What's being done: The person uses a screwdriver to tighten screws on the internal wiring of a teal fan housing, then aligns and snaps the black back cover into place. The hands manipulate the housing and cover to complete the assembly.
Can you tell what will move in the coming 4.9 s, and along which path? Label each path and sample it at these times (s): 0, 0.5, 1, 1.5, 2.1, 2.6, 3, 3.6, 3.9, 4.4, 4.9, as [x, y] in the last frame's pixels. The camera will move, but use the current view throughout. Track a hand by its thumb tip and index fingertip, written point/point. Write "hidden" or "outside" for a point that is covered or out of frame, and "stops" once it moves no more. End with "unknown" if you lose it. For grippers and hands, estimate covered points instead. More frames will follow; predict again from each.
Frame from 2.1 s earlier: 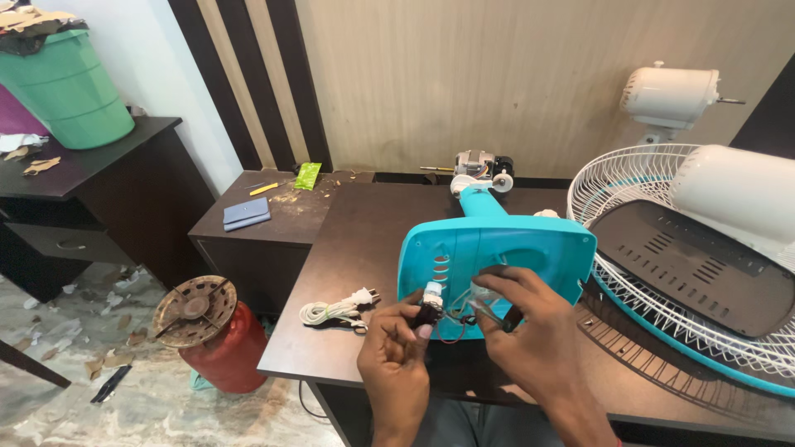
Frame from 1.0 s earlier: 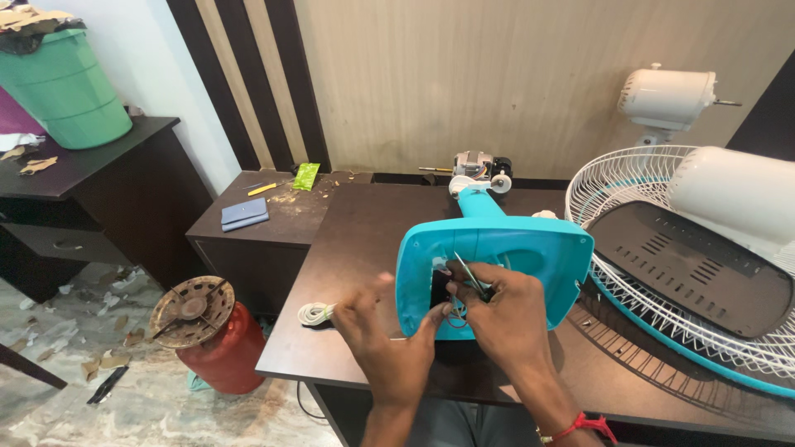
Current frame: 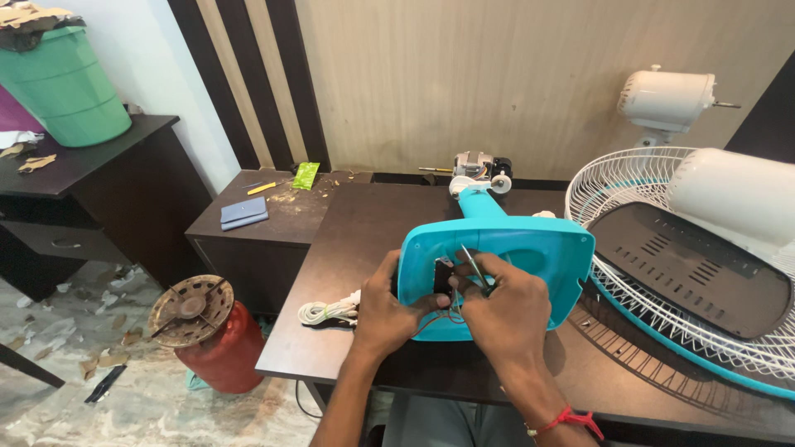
green-handled screwdriver: [481, 277] [473, 284] [491, 303] [647, 343] [605, 322] [625, 320] [524, 298] [478, 273] [488, 263] [488, 263] [484, 269]
right hand: [459, 276]/[460, 261] [454, 279]/[458, 267] [471, 301]/[480, 274] [616, 339]/[621, 323] [596, 333]/[595, 319] [584, 318]/[593, 313] [497, 302]/[494, 289] [442, 275]/[448, 254] [444, 268]/[470, 248] [440, 264]/[468, 251] [442, 262]/[464, 257]

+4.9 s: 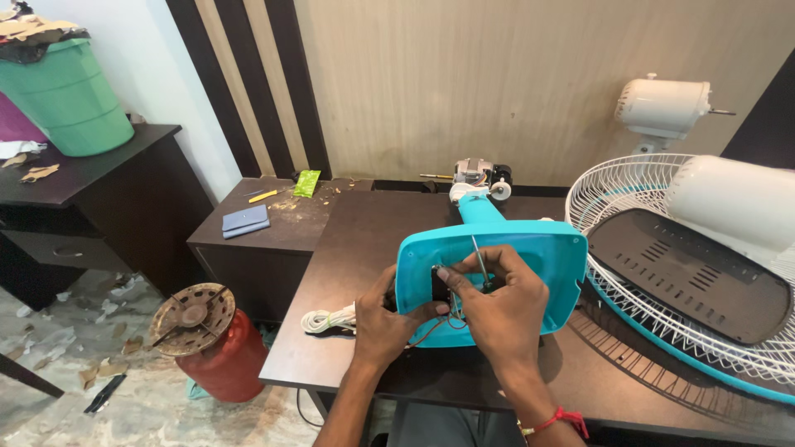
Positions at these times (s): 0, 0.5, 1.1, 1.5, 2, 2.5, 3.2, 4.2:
green-handled screwdriver: [486, 274] [481, 280] [482, 274] [484, 275] [479, 273] [483, 311] [474, 311] [473, 304]
left hand: [448, 308]/[417, 267] [445, 308]/[401, 256] [446, 307]/[438, 272] stops
right hand: [445, 268]/[466, 263] [445, 271]/[460, 270] [448, 270]/[453, 266] [449, 273]/[452, 268] [447, 272]/[449, 268] [476, 332]/[474, 279] [462, 317]/[466, 296] [461, 315]/[462, 295]

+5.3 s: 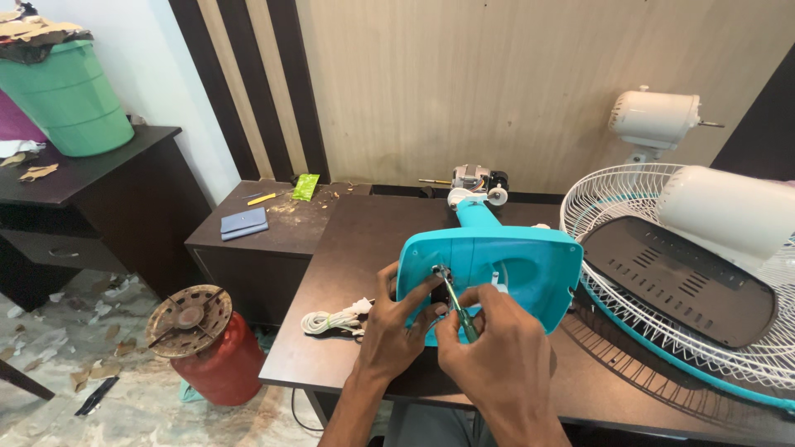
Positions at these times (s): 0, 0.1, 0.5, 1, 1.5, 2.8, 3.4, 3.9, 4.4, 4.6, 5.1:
right hand: [450, 316]/[465, 302] [447, 310]/[459, 299] [454, 307]/[451, 303] [457, 301]/[461, 290] [456, 304]/[461, 287] [454, 297]/[450, 301] [449, 296]/[447, 310] [462, 304]/[466, 291] stops

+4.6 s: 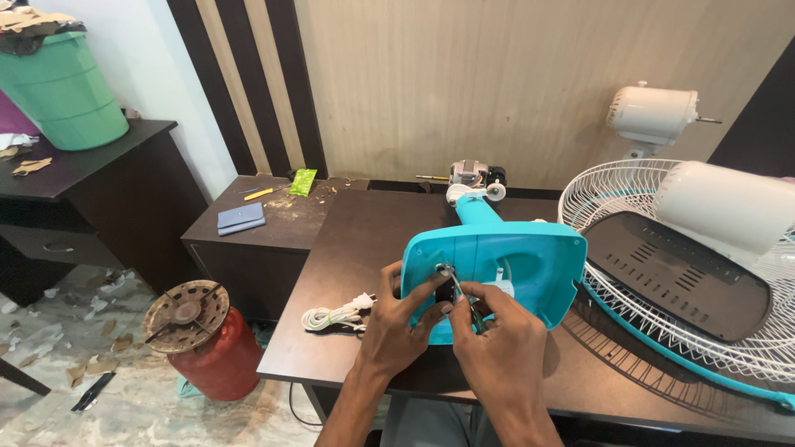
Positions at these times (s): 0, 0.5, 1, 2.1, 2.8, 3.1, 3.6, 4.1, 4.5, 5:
right hand: [460, 297]/[463, 283] [459, 301]/[462, 285] [457, 287]/[457, 289] [464, 307]/[461, 289] [478, 289]/[482, 283] [465, 300]/[471, 291] [456, 297]/[453, 283] [455, 297]/[457, 284] [458, 304]/[462, 280] [458, 305]/[461, 281]

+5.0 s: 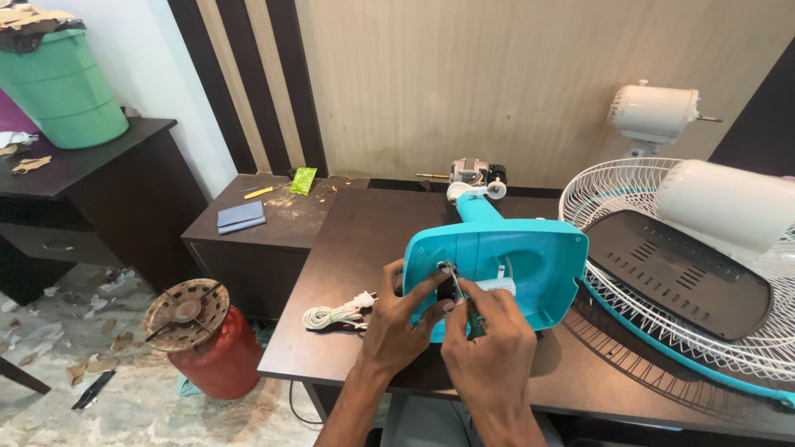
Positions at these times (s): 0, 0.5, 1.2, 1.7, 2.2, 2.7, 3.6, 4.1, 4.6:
green-handled screwdriver: [471, 312] [462, 301] [462, 305] [463, 299] [465, 316] [601, 305] [588, 318] [595, 321] [586, 311]
right hand: [460, 303]/[463, 279] [460, 292]/[451, 279] [458, 298]/[458, 278] [459, 291]/[455, 280] [457, 294]/[451, 291] [586, 302]/[579, 296] [590, 336]/[595, 297] [604, 341]/[591, 299] [596, 320]/[585, 305]

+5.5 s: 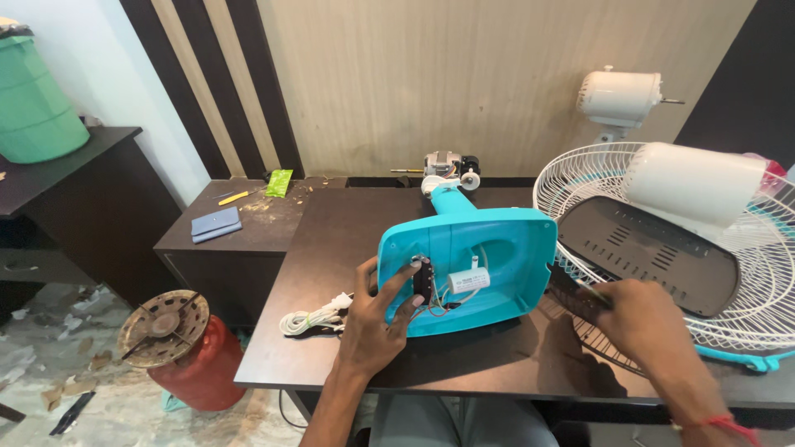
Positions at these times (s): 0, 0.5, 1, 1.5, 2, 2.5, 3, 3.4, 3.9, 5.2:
green-handled screwdriver: [598, 294] [585, 321] [612, 327] [617, 334] [606, 336] [493, 326] [485, 330] [459, 343] [459, 327] [459, 322]
left hand: [422, 300]/[415, 265] [423, 300]/[416, 265] [422, 299]/[414, 265] [423, 301]/[414, 265] [420, 298]/[389, 266] [419, 301]/[382, 269] [411, 301]/[387, 252] stops
right hand: [602, 314]/[583, 289] [610, 327]/[580, 300] [632, 350]/[604, 312] [633, 351]/[612, 326] [570, 325]/[557, 312] [479, 299]/[461, 294] [446, 318]/[442, 305] [426, 331]/[427, 322] [428, 315]/[456, 328] [430, 313]/[457, 322]

